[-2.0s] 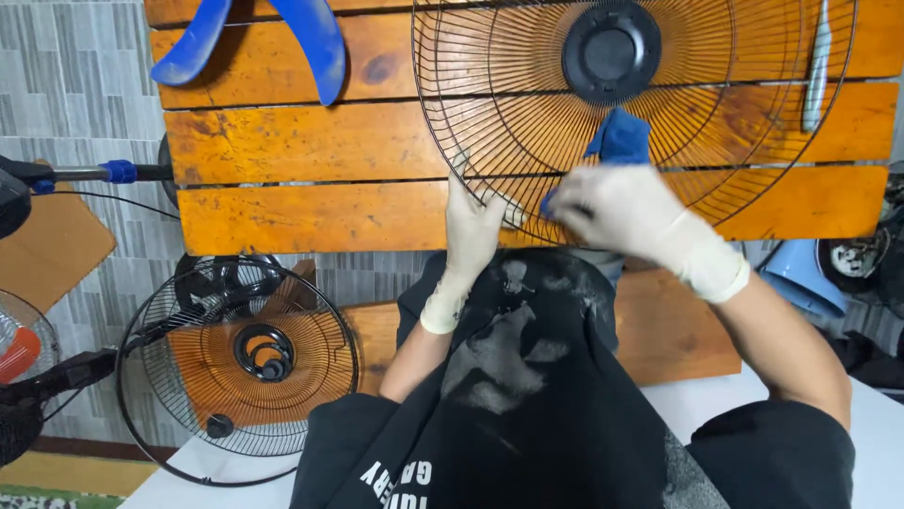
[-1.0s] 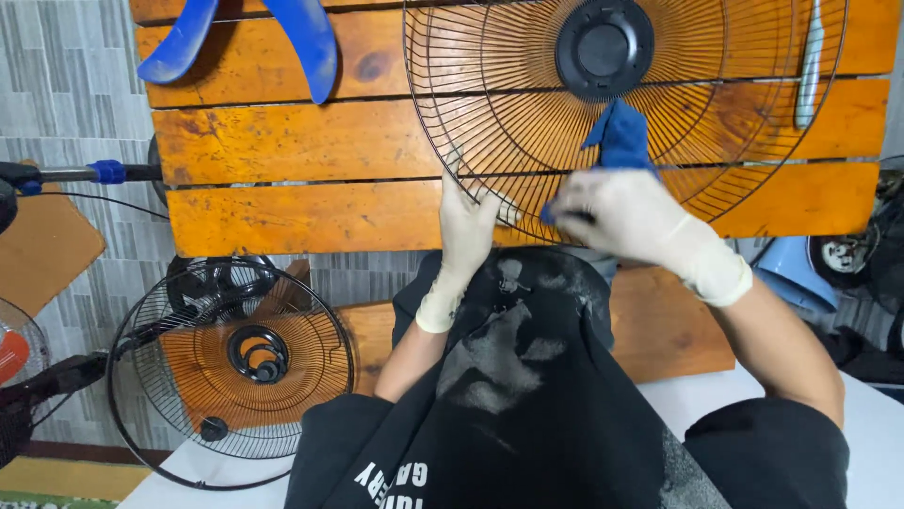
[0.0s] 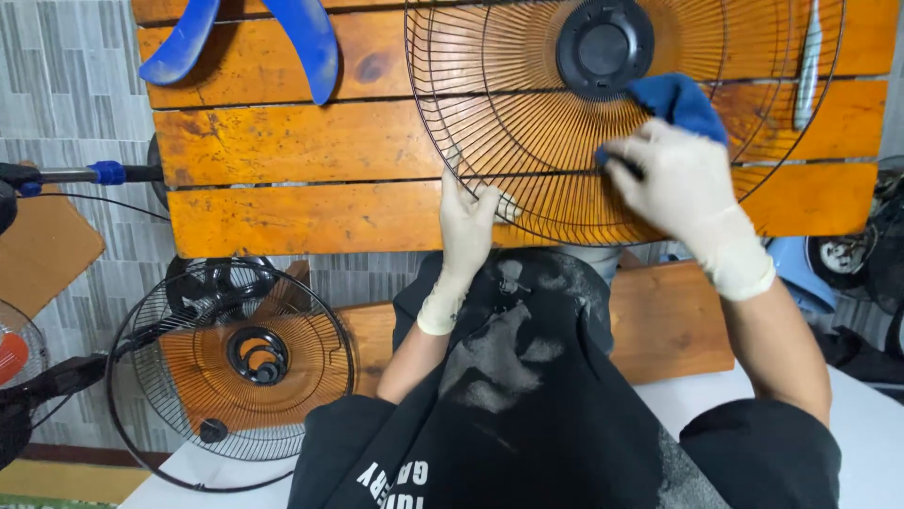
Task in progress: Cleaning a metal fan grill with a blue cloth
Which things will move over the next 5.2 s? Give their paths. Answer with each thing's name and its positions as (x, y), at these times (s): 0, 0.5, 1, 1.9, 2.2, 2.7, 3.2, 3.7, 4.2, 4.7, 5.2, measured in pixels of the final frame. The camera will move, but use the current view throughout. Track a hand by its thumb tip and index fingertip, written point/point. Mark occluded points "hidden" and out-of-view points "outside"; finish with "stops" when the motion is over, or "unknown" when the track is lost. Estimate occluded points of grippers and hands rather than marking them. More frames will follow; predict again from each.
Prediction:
blue cloth: (675, 113) (648, 147) (641, 114) (662, 109) (658, 102) (640, 128) (638, 112) (635, 138) (627, 124) (623, 146) (624, 123)
left hand: (497, 192)/(454, 144) (514, 195)/(466, 150) (515, 204)/(470, 148) (508, 204)/(467, 153) (508, 204)/(464, 152) (507, 203)/(465, 150) (509, 202)/(465, 149) (506, 190)/(459, 152) (517, 205)/(464, 154) (506, 208)/(460, 154) (503, 204)/(458, 152)
right hand: (607, 164)/(605, 154) (556, 202)/(553, 205) (573, 163)/(576, 157) (578, 154)/(577, 141) (586, 163)/(587, 157) (566, 193)/(566, 186) (581, 175)/(583, 170) (559, 213)/(553, 204) (553, 176)/(550, 168) (542, 204)/(543, 201) (557, 179)/(556, 172)

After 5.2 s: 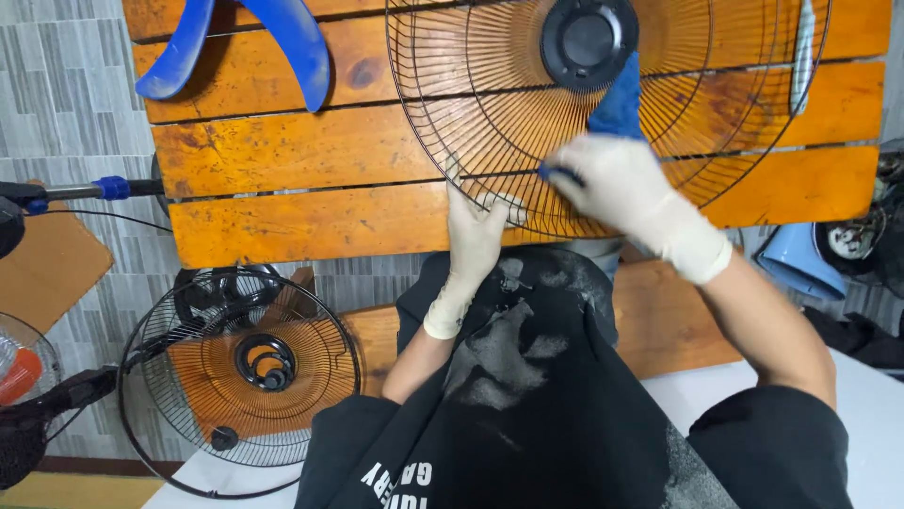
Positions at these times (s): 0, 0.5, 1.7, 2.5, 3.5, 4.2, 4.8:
right hand: (550, 177)/(549, 170) (553, 207)/(552, 201) (564, 179)/(562, 173) (569, 203)/(565, 196) (546, 178)/(543, 171) (546, 170)/(544, 161) (546, 178)/(542, 162)

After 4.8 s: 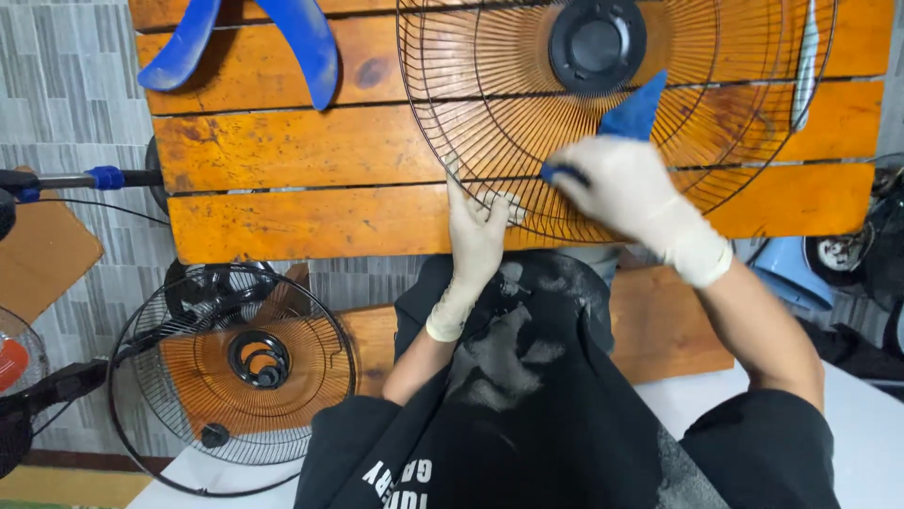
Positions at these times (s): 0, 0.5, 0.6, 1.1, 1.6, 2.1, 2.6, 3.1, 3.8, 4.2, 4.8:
black wire fan grill: (600, 45) (600, 49) (603, 48) (601, 48) (605, 52) (606, 54) (605, 53) (612, 55) (611, 59) stops
blue cloth: (627, 123) (624, 127) (627, 127) (627, 121) (623, 147) (626, 141) (629, 125) (625, 153) (624, 142) stops
right hand: (553, 185)/(550, 170) (551, 191)/(547, 182) (557, 187)/(553, 177) (559, 186)/(558, 177) (566, 213)/(565, 201) (561, 196)/(560, 186) (559, 185)/(561, 181) (562, 213)/(559, 203) (555, 203)/(554, 196) (562, 210)/(561, 203) (563, 202)/(563, 197)

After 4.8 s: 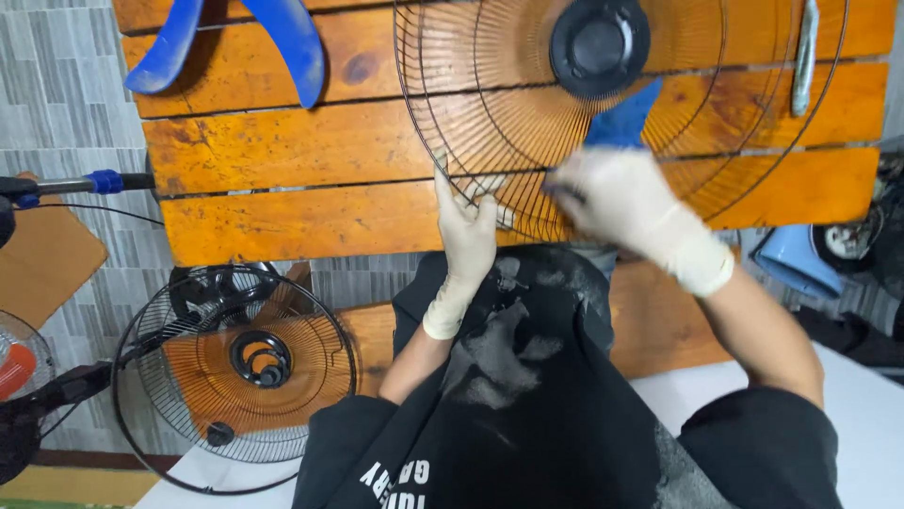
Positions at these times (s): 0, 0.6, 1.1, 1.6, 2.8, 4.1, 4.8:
blue cloth: (616, 133) (615, 127) (609, 143) (613, 140) (615, 132) (599, 141) (616, 117)
left hand: (486, 200)/(434, 161) (507, 200)/(430, 153) (495, 195)/(428, 151) (487, 197)/(429, 153) (486, 201)/(425, 154) (473, 196)/(421, 157) (477, 196)/(426, 160)
right hand: (554, 193)/(554, 188) (550, 184)/(546, 181) (534, 209)/(526, 194) (551, 201)/(545, 205) (554, 194)/(540, 194) (536, 202)/(533, 197) (554, 183)/(561, 175)

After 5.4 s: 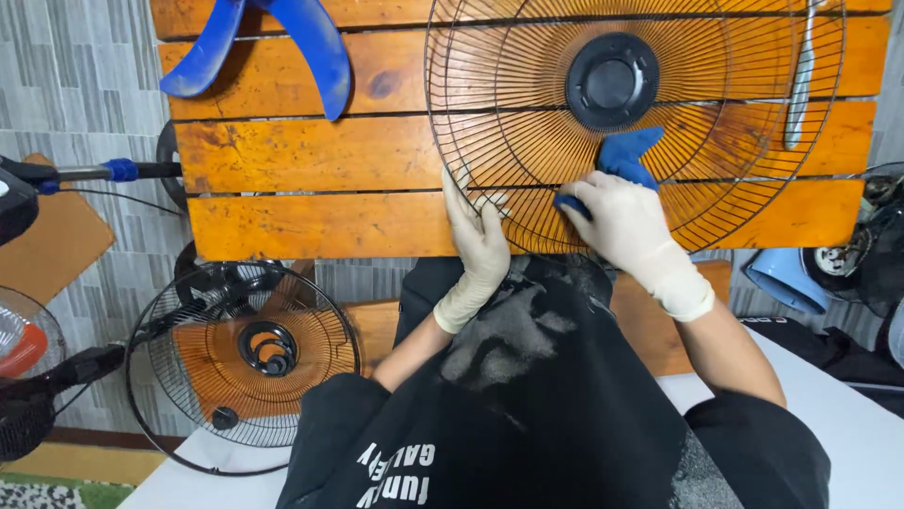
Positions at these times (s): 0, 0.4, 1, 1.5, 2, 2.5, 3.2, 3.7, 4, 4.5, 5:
blue cloth: (623, 160) (614, 174) (624, 163) (628, 166) (623, 164) (632, 178) (627, 165) (627, 165) (637, 174) (623, 175) (620, 176)
right hand: (563, 211)/(563, 206) (543, 223)/(539, 216) (558, 203)/(557, 192) (562, 216)/(562, 210) (549, 215)/(550, 210) (568, 233)/(570, 229) (560, 216)/(557, 211) (548, 209)/(545, 199) (588, 234)/(584, 224) (556, 229)/(551, 223) (551, 222)/(548, 215)

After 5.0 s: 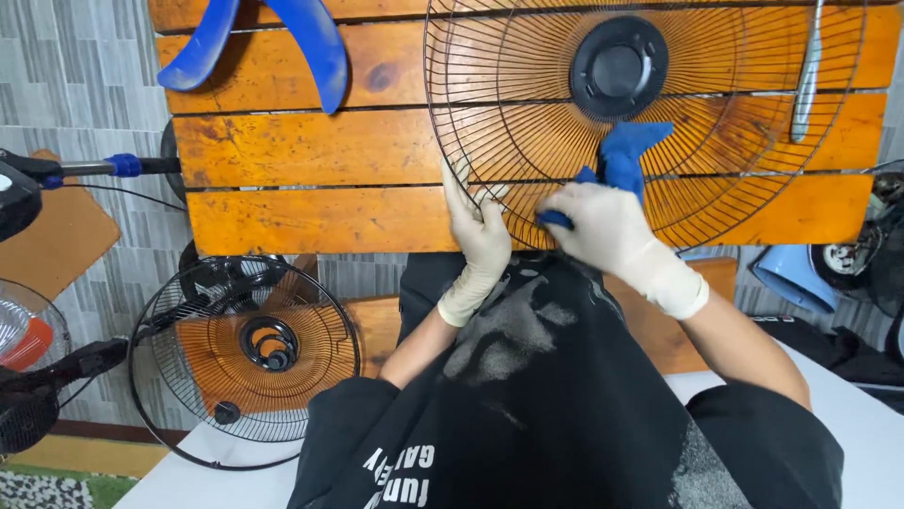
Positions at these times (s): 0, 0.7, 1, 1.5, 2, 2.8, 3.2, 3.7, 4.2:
black wire fan grill: (621, 71) (623, 68) (623, 69) (625, 68) (599, 72) stops
blue cloth: (619, 167) (633, 146) (637, 152) (652, 166) (688, 156) (631, 169) (591, 172) (609, 163) (603, 163)
left hand: (483, 205)/(440, 162) (485, 205)/(443, 163) (485, 206)/(441, 162) (482, 201)/(439, 158) (439, 163)/(404, 131) (476, 200)/(440, 171) (480, 197)/(442, 165) (476, 206)/(442, 168) (475, 203)/(439, 168)
right hand: (549, 215)/(546, 208) (577, 203)/(570, 193) (583, 208)/(578, 205) (590, 217)/(583, 205) (687, 157)/(698, 127) (574, 220)/(571, 218) (510, 216)/(498, 197) (528, 206)/(518, 195) (511, 212)/(507, 194)

